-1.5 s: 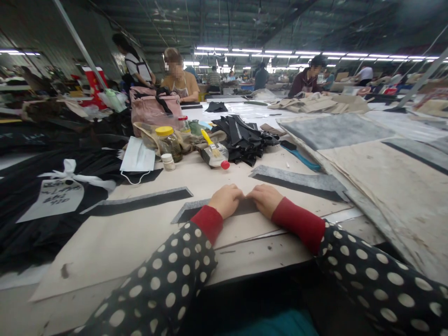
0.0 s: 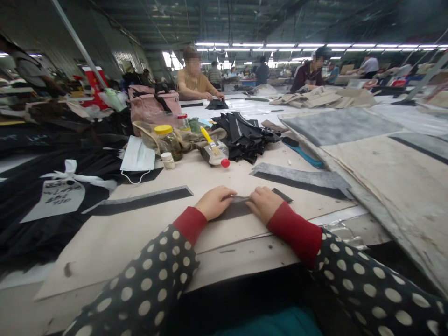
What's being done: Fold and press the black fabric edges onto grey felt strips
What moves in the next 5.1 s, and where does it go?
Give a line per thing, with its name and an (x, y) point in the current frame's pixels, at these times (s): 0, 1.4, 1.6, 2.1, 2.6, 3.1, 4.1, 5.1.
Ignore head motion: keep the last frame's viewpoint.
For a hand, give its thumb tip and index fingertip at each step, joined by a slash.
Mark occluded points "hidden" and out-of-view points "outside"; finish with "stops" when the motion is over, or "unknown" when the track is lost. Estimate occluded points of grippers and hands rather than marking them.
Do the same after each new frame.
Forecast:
black fabric and grey felt strip: (239, 207) (235, 207) (240, 207) (241, 207) (242, 206) (232, 212) (245, 250) (244, 256)
left hand: (232, 199)/(239, 196) (214, 205)/(223, 205) (205, 205)/(212, 197) (204, 207)/(212, 205) (201, 211)/(213, 210) (210, 215)/(213, 204) (212, 199)/(218, 184) (210, 195)/(217, 195)
right hand: (248, 203)/(252, 202) (233, 208)/(230, 210) (226, 208)/(230, 209) (227, 208)/(216, 206) (219, 210)/(218, 212) (251, 207)/(247, 200) (228, 200)/(219, 191) (227, 198)/(221, 196)

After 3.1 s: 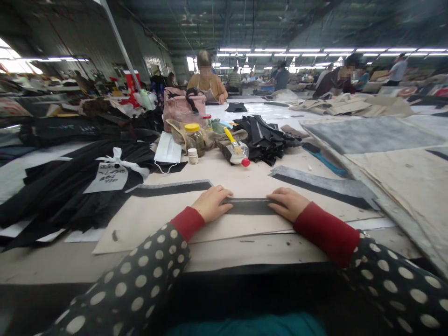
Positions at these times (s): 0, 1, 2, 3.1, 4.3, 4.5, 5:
black fabric and grey felt strip: (251, 206) (262, 242) (261, 247) (261, 247) (260, 248) (259, 250) (269, 244)
left hand: (232, 206)/(234, 197) (233, 193)/(239, 180) (230, 188)/(237, 190) (240, 195)/(245, 188) (245, 194)/(242, 197) (245, 196)/(244, 191) (242, 188)/(240, 192)
right hand: (270, 204)/(265, 197) (247, 195)/(239, 186) (246, 193)/(240, 191) (252, 193)/(246, 189) (255, 195)/(250, 198) (251, 199)/(252, 195) (250, 199)/(252, 197)

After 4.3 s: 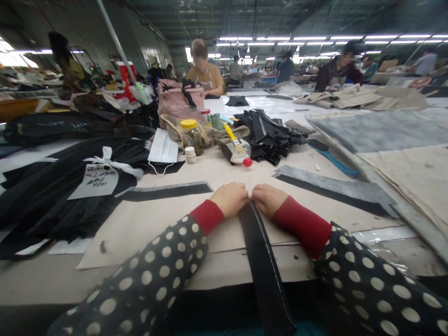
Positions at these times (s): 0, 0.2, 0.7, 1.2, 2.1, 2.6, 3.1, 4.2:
black fabric and grey felt strip: (263, 261) (262, 264) (274, 258) (273, 255) (276, 259) (266, 251) (266, 210) (270, 195)
left hand: (247, 200)/(244, 202) (247, 201)/(245, 195) (244, 193)/(242, 197) (246, 192)/(246, 197) (250, 197)/(248, 202) (251, 198)/(248, 202) (229, 173)/(227, 181) (247, 189)/(248, 192)
right hand: (258, 201)/(252, 203) (253, 205)/(254, 199) (253, 205)/(254, 202) (252, 197)/(250, 200) (251, 201)/(255, 207) (250, 203)/(251, 206) (281, 210)/(284, 219) (297, 187)/(292, 192)

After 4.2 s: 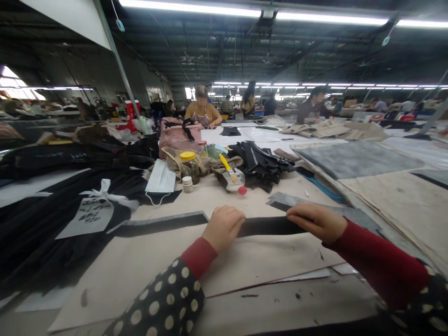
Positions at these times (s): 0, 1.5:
black fabric and grey felt strip: (266, 226) (312, 212)
left hand: (244, 220)/(245, 223) (265, 233)/(270, 225)

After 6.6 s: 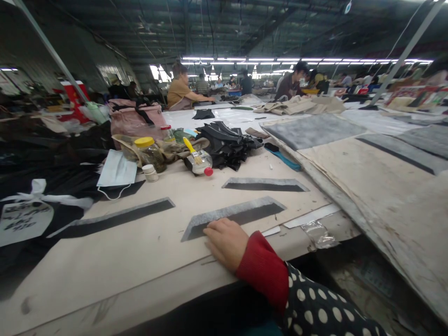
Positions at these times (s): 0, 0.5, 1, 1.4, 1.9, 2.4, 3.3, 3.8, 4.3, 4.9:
black strip with grey felt border: (115, 219) (115, 219) (115, 219) (115, 219) (102, 224) (108, 219) (189, 215) (207, 227) stops
right hand: (206, 245)/(204, 236) (206, 245)/(205, 236) (206, 243)/(204, 235) (208, 243)/(206, 238) (200, 235)/(200, 237) (171, 233)/(178, 233) (227, 203)/(228, 198) (245, 213)/(241, 203) (244, 216)/(240, 205) (248, 219)/(241, 206)

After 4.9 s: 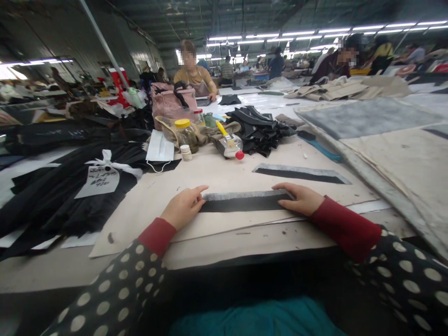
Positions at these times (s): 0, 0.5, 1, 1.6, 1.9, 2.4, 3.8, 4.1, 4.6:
left hand: (203, 201)/(208, 189) (202, 201)/(208, 189) (202, 201)/(208, 189) (203, 201)/(208, 190) (204, 200)/(209, 190) (202, 201)/(209, 204) (292, 208)/(291, 204) (290, 207)/(286, 209) (290, 208)/(288, 207)
right hand: (281, 201)/(273, 189) (281, 202)/(273, 190) (281, 202)/(273, 190) (282, 202)/(273, 190) (281, 203)/(272, 189) (289, 203)/(282, 191) (302, 201)/(301, 202) (310, 214)/(300, 213) (305, 199)/(297, 199)

